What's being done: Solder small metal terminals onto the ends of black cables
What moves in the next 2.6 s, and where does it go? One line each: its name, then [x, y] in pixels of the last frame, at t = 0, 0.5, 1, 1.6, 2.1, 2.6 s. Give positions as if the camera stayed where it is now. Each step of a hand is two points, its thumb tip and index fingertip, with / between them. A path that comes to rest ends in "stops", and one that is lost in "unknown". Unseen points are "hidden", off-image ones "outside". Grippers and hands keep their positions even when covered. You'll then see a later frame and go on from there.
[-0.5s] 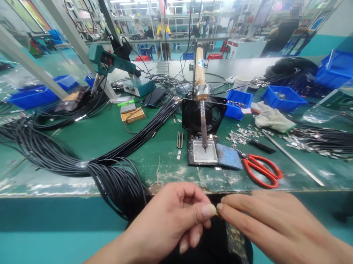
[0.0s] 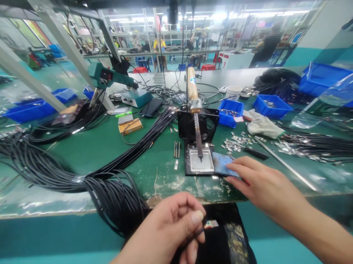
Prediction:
blue square sponge: [225, 164] [214, 171] [200, 179] [220, 174] stops
black cable with metal terminal: [208, 224] [202, 219] [196, 207] [193, 204] [207, 213] [210, 217]
left hand: [207, 209]/[205, 218] [200, 205]/[197, 189] [193, 193]/[185, 171] [192, 191]/[195, 200] [213, 214]/[207, 226] [214, 213]/[212, 225]

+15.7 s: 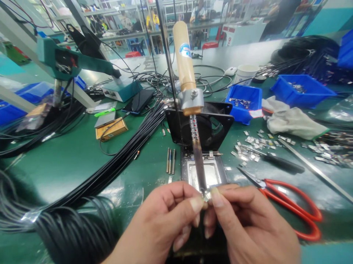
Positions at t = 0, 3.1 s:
black cable with metal terminal: [206, 197] [211, 226]
left hand: [207, 195]/[203, 213] [213, 228]/[206, 242]

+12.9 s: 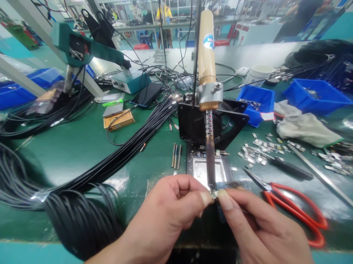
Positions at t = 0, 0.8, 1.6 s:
black cable with metal terminal: [213, 196] [215, 210] [226, 262]
left hand: [215, 194]/[205, 206] [218, 208]/[211, 225] outside
right hand: [217, 196]/[210, 199] [220, 209]/[212, 210] [232, 257]/[223, 262]

